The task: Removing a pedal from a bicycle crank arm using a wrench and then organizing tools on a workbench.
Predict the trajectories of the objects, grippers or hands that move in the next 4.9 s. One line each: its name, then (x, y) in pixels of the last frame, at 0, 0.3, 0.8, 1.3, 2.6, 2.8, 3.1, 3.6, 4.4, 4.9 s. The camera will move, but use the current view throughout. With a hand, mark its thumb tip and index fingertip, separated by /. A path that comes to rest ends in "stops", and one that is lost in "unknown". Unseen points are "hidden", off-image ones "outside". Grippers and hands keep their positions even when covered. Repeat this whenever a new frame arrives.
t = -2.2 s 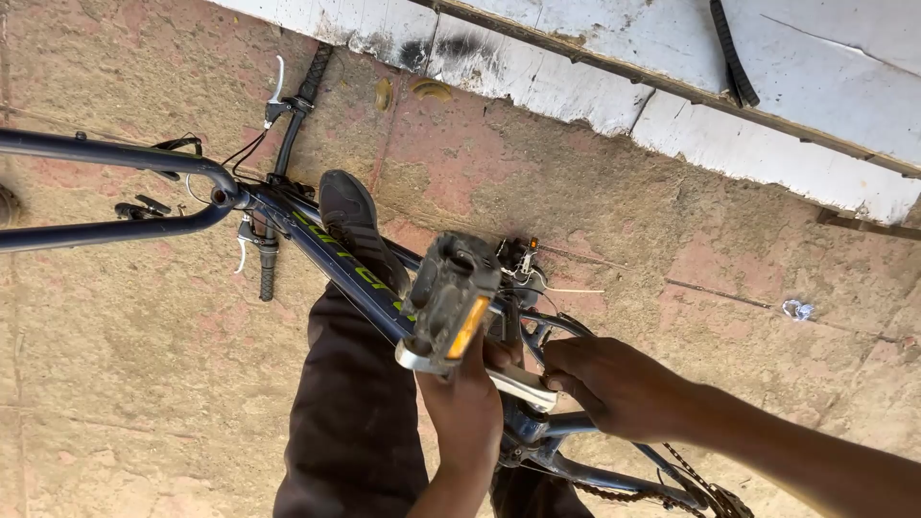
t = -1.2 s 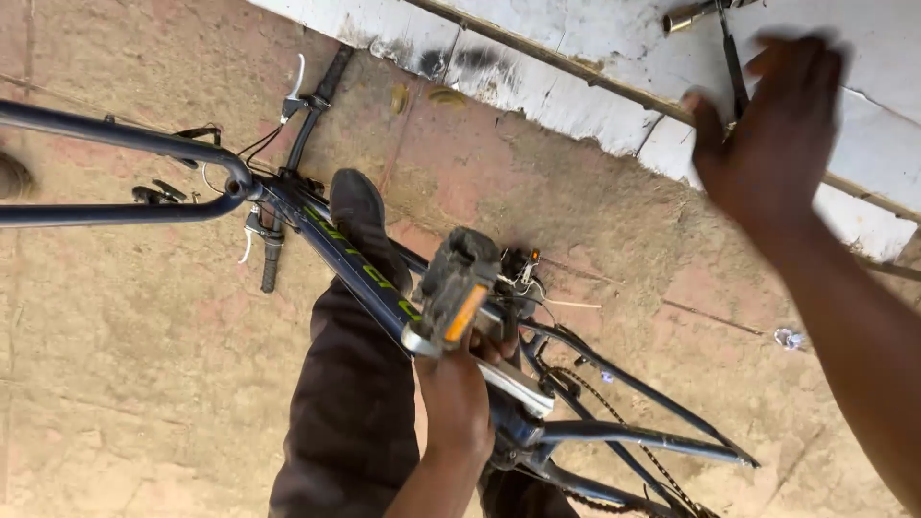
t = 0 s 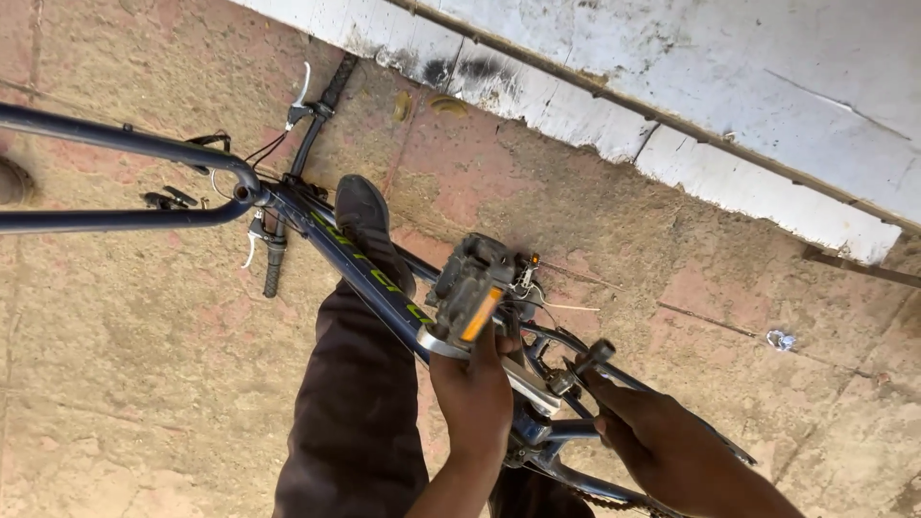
black pedal with silver crank arm: (469, 296) (472, 299) (471, 295) (467, 271) (553, 401) (470, 278) (615, 346) (569, 311) (470, 273) (633, 343)
black-handled socket wrench: (593, 383) (580, 365) (577, 376) (586, 381) (634, 406) (584, 373) (579, 368) (580, 371) (576, 367) (570, 365)
left hand: (487, 325)/(488, 304) (489, 327)/(495, 308) (485, 320)/(488, 299) (491, 300)/(451, 314) (521, 329)/(548, 325) (416, 285)/(414, 257) (480, 335)/(499, 310) (563, 417)/(526, 340) (411, 277)/(408, 266) (575, 436)/(543, 404)
right hand: (600, 418)/(573, 371) (591, 409)/(557, 353) (606, 405)/(569, 368) (590, 426)/(571, 381) (639, 425)/(589, 402) (631, 433)/(576, 381) (632, 430)/(569, 377) (640, 419)/(570, 374) stops

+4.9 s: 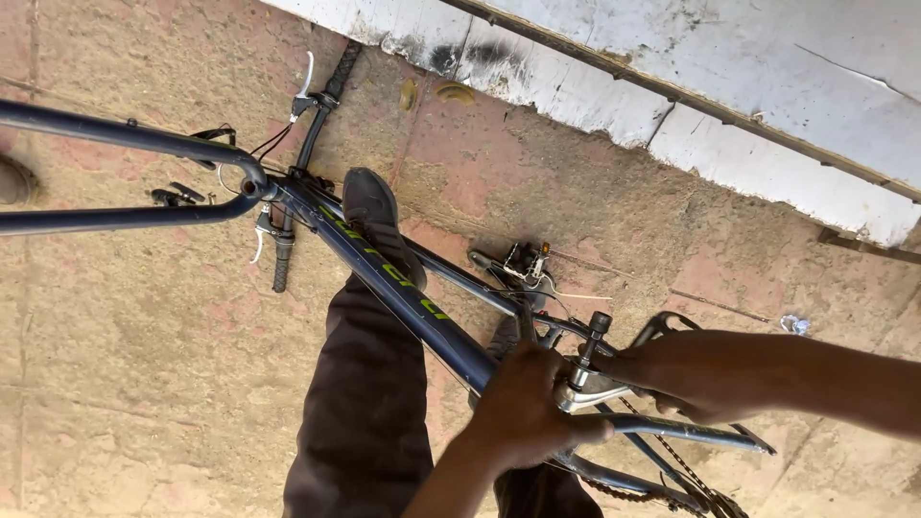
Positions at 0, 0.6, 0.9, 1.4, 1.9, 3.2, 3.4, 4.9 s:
black pedal with silver crank arm: (659, 331) (782, 473) (740, 447) (774, 479) (568, 293) (668, 335) (643, 328) (568, 287)
left hand: (602, 428)/(566, 396) (574, 416)/(561, 398) (537, 365)/(545, 334) (594, 411)/(603, 396) (564, 316)/(543, 385) (605, 395)/(575, 368) (606, 417)/(567, 348) (581, 379)/(572, 349)
right hand: (664, 406)/(590, 368) (666, 406)/(585, 365) (654, 419)/(593, 367) (641, 406)/(598, 378) (657, 408)/(591, 365) (663, 395)/(590, 371) (672, 393)/(590, 367) (606, 380)/(593, 384)

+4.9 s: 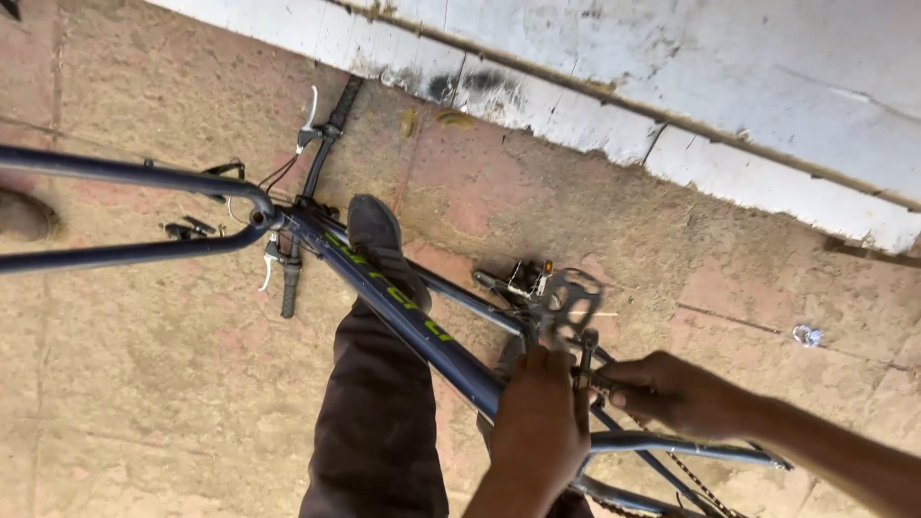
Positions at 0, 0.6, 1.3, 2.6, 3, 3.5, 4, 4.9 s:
black pedal with silver crank arm: (567, 307) (588, 300) (588, 300) (570, 299) stops
black-handled socket wrench: (602, 380) (625, 269) (741, 98) (593, 364) stops
left hand: (584, 398)/(574, 368) (574, 273)/(566, 239) (521, 26)/outside (604, 390)/(589, 391) (601, 393)/(586, 384) (596, 398)/(591, 399) (610, 411)/(573, 371) (596, 404)/(587, 389)
right hand: (609, 399)/(596, 403) (622, 288)/(590, 279) (729, 125)/(733, 100) (609, 356)/(589, 353) (604, 356)/(600, 368) (612, 348)/(605, 360) (610, 347)/(606, 363) (610, 352)/(600, 367)

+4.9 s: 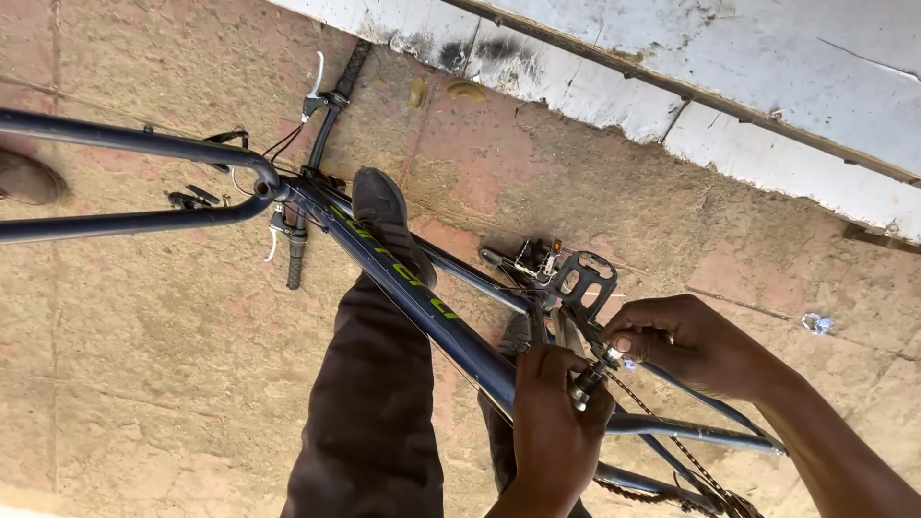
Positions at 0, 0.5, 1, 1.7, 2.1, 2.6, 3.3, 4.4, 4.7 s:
black pedal with silver crank arm: (581, 285) (581, 287) (604, 297) (584, 285) (589, 290) (572, 280) (583, 290) (516, 299) (516, 311)
black-handled socket wrench: (599, 351) (598, 350) (591, 349) (597, 353) (595, 351) (594, 350) (602, 358) (616, 356) (595, 376)
left hand: (599, 391)/(590, 376) (603, 393)/(589, 370) (597, 388)/(597, 383) (602, 387)/(589, 378) (598, 387)/(593, 385) (600, 395)/(584, 364) (578, 363)/(585, 388) (494, 295)/(493, 308) (493, 291)/(481, 319)
right hand: (617, 340)/(605, 354) (614, 338)/(607, 349) (615, 338)/(600, 348) (613, 344)/(616, 361) (615, 336)/(599, 345) (609, 339)/(598, 354) (609, 371)/(573, 328) (610, 436)/(572, 377) (551, 377)/(562, 371)

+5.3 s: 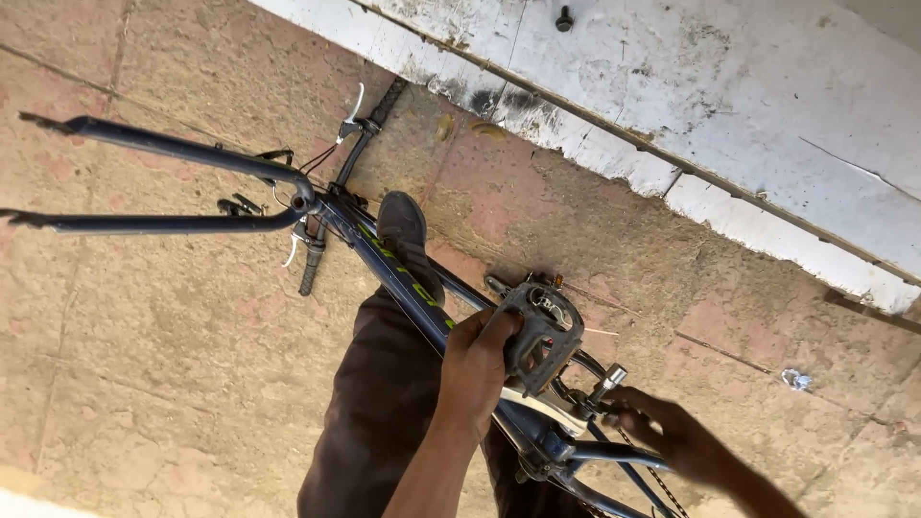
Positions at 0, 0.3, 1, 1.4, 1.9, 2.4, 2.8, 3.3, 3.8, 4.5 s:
black pedal with silver crank arm: (535, 341) (533, 337) (527, 335) (529, 338) (530, 328) (531, 334) (522, 325) (522, 323) (533, 333) (526, 344)
black-handled socket wrench: (606, 394) (606, 399) (599, 394) (579, 399) (591, 397) (601, 410) (554, 402) (565, 394) (577, 401) (588, 405)
left hand: (516, 319)/(498, 352) (509, 321)/(485, 351) (505, 315)/(506, 351) (500, 316)/(506, 351) (496, 310)/(505, 341) (506, 316)/(477, 348) (498, 310)/(475, 341) (499, 308)/(482, 341) (500, 314)/(508, 341) (507, 319)/(512, 324)
right hand: (619, 410)/(607, 408) (630, 455)/(603, 408) (612, 333)/(582, 377) (644, 464)/(598, 396) (547, 378)/(538, 371) (632, 483)/(619, 432) (582, 433)/(551, 381) (541, 418)/(550, 379) (535, 361)/(553, 357) (530, 355)/(519, 335)

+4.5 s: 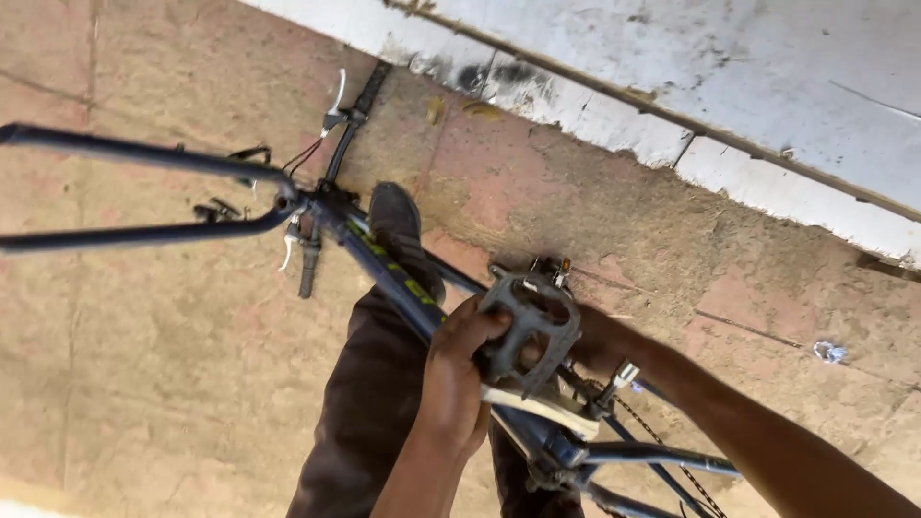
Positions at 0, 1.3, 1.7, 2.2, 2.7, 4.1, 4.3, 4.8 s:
black-handled socket wrench: (603, 391) (603, 385) (611, 375) (604, 376) (604, 366) (601, 392) (611, 389) (613, 387)
left hand: (504, 306)/(509, 312) (496, 297)/(507, 298) (513, 306)/(522, 315) (500, 298)/(508, 305) (504, 301)/(511, 307) (541, 352)/(503, 356) (545, 362)/(513, 356) (545, 351)/(513, 339)
right hand: (538, 341)/(525, 320) (516, 340)/(508, 324) (535, 319)/(523, 299) (591, 351)/(583, 356) (609, 363)/(592, 357) (646, 359)/(603, 340) (659, 355)/(619, 345) (676, 352)/(619, 372)

